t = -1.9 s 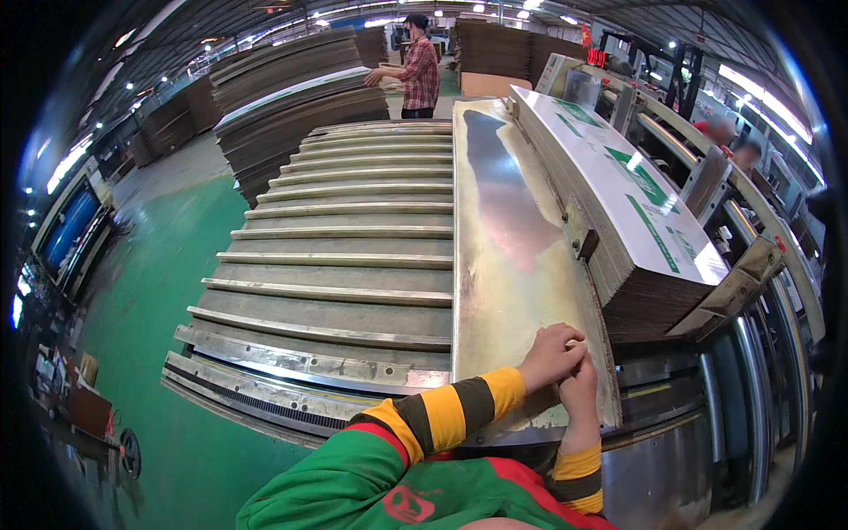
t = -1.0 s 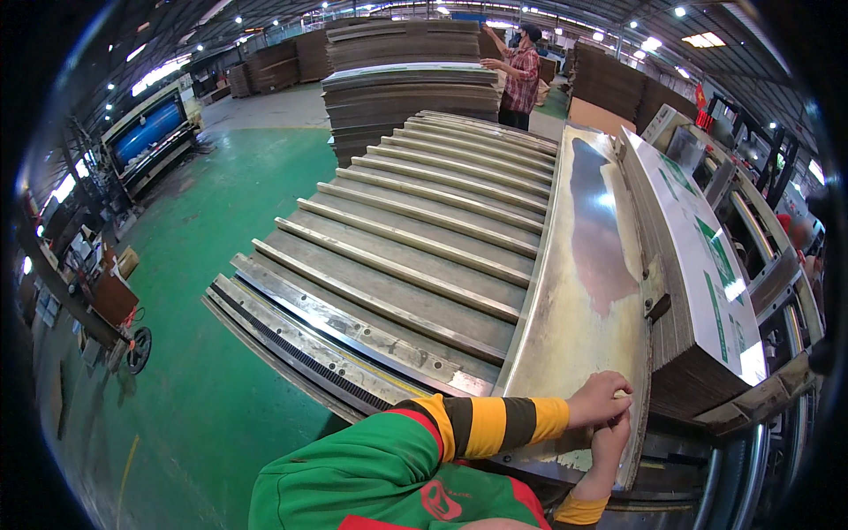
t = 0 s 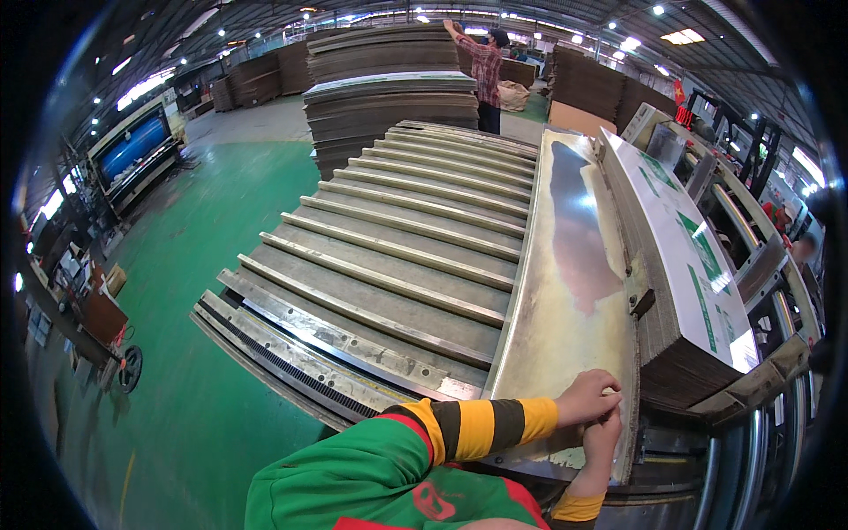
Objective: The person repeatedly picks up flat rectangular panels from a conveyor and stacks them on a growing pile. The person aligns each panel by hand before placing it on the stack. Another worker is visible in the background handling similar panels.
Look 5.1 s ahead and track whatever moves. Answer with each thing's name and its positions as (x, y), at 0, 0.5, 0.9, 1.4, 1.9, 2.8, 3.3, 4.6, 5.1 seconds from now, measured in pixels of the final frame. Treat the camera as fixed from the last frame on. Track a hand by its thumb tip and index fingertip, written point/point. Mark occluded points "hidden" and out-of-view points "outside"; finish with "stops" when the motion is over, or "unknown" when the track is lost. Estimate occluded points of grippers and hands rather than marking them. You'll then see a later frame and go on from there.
bundle of white and green printed cardboard sheets: hidden hidden (394, 26) (394, 26) (394, 26) (394, 26) (394, 26) (555, 133) (557, 134)
left hand: (616, 396)/(614, 388) (616, 395)/(614, 387) (616, 390)/(614, 383) outside outside (469, 484)/(533, 495) (540, 402)/(546, 396) (483, 168)/(478, 185) (500, 151)/(497, 154)
right hand: (589, 406)/(599, 392) (588, 410)/(598, 395) (586, 413)/(594, 398) (579, 409)/(589, 400) (580, 408)/(590, 398) (577, 408)/(587, 398) (576, 408)/(586, 401) (578, 363)/(586, 354) (581, 362)/(587, 357)

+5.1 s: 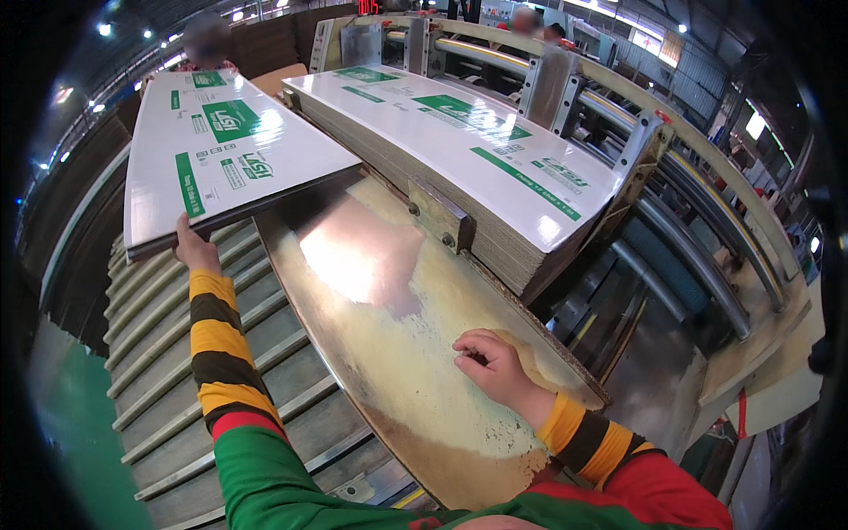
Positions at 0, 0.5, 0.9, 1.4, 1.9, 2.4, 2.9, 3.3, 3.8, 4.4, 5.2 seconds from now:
bundle of white and green printed cardboard sheets: (223, 136) (220, 130) (237, 110) (237, 101) (255, 116) (290, 100) (342, 113) (323, 104) (283, 94) (336, 109) (490, 121)
left hand: (183, 214)/(185, 217) (160, 127)/(122, 161) (154, 135)/(120, 154) (96, 205)/(83, 201) (156, 94)/(92, 110) unknown
right hand: (459, 362)/(459, 350) (441, 353)/(440, 341) (438, 348)/(435, 330) (440, 343)/(437, 324) (417, 342)/(419, 313) (394, 260)/(392, 278) (401, 259)/(367, 277) (390, 241)/(350, 245) (387, 217)/(367, 231) (483, 135)/(476, 147) (556, 399)/(570, 372)

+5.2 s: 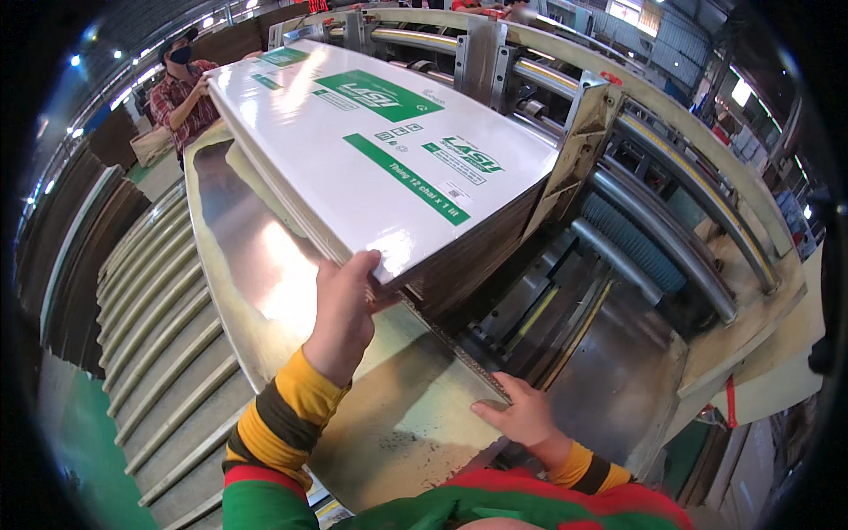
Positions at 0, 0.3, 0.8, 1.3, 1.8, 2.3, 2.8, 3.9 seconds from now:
bundle of white and green printed cardboard sheets: (364, 122) (377, 130) (399, 131) (402, 125) (396, 126) (384, 128) stops
left hand: (358, 248)/(365, 248) (369, 240)/(378, 247) (424, 199)/(399, 232) (396, 192)/(354, 169) (404, 209)/(366, 174) (446, 313)/(421, 273) (432, 338)/(420, 311) (420, 348)/(413, 329)
right hand: (475, 407)/(496, 376) (477, 405)/(499, 375) (481, 401)/(503, 371) (484, 394)/(504, 372) (488, 389)/(500, 374) (490, 383)/(497, 369) (533, 280)/(532, 267) (503, 122)/(519, 117)

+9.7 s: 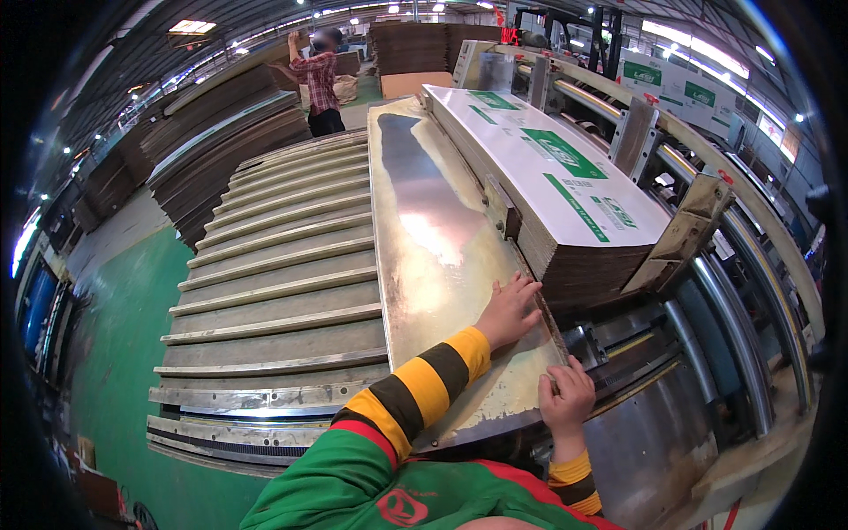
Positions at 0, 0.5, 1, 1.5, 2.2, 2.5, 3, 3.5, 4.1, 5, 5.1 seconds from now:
bundle of white and green printed cardboard sheets: (228, 69) (228, 69) (228, 69) (228, 69) (228, 69) (228, 69) (228, 69) (360, 119) (357, 114) (474, 84) (503, 82)
right hand: (546, 377)/(551, 370) (545, 377)/(551, 370) (545, 378)/(551, 370) (546, 377)/(551, 370) (548, 378)/(552, 371) (549, 381)/(552, 375) (559, 384)/(560, 380) (557, 383)/(558, 381) (550, 383)/(554, 378) (485, 213)/(504, 234) (496, 202)/(519, 221)

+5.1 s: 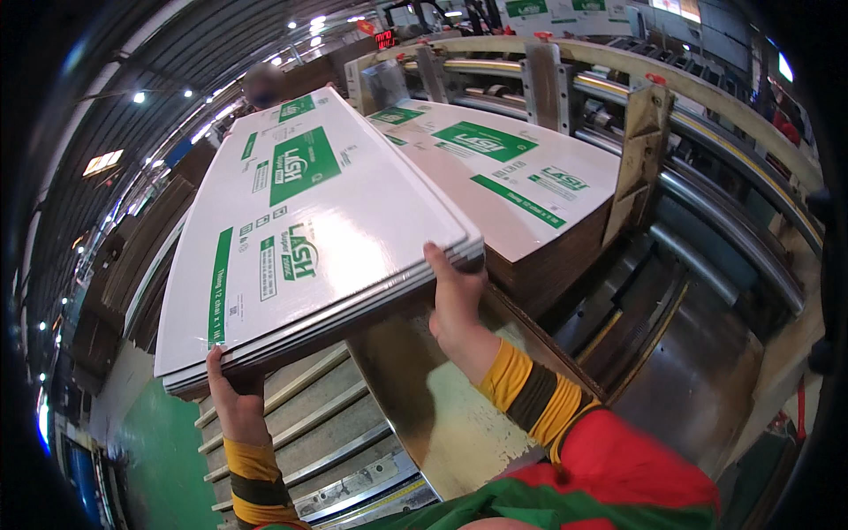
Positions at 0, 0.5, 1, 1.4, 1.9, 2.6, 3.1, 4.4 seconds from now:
bundle of white and green printed cardboard sheets: (302, 199) (404, 155) (439, 140) (467, 160) (481, 161) (480, 157) (486, 152) (486, 152)
left hand: (212, 345)/(223, 342) (283, 307)/(322, 296) (392, 228)/(401, 229) (421, 218)/(428, 223) (442, 221)/(437, 221) (461, 238)/(424, 216) (505, 233)/(472, 201) (483, 251)/(475, 240)
right hand: (425, 249)/(462, 245) (540, 146)/(550, 151) (547, 226)/(554, 211) (559, 409)/(555, 365) (555, 398)/(564, 354) (566, 377)/(575, 350) (576, 368)/(584, 357) (566, 367)/(577, 362)

